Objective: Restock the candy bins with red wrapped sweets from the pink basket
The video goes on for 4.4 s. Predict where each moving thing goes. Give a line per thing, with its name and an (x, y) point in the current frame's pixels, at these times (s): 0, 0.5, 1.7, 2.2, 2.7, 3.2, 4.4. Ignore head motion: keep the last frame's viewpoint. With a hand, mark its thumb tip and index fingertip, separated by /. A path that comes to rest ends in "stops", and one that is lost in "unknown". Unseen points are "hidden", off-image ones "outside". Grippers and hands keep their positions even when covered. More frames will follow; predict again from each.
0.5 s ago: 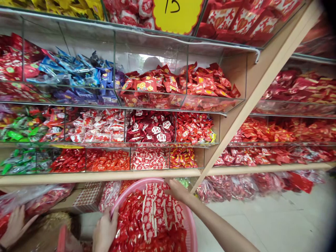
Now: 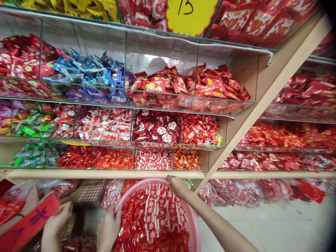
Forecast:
pink basket full of red sweets: (155, 218) (155, 217) (154, 209) (155, 209) (154, 212) (154, 217) (154, 219)
red and white patterned sweet: (166, 184) (155, 183) hidden hidden hidden hidden hidden
red and white patterned sweet: hidden hidden hidden hidden (155, 158) (169, 182) (160, 196)
left hand: (120, 207)/(118, 208) (119, 207)/(117, 207) (104, 197)/(109, 193) (76, 201)/(85, 195) (118, 207)/(118, 208) stops
right hand: (170, 184)/(167, 183) (156, 182)/(155, 181) (157, 166)/(157, 156) (158, 163)/(157, 158) (153, 160)/(153, 157) (169, 183)/(166, 180) (163, 203)/(157, 194)

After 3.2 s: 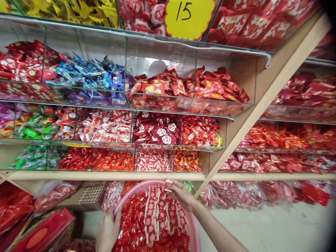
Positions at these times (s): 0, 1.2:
red and white patterned sweet: (169, 184) (161, 198)
right hand: (169, 185)/(167, 181) (164, 206)/(158, 196)

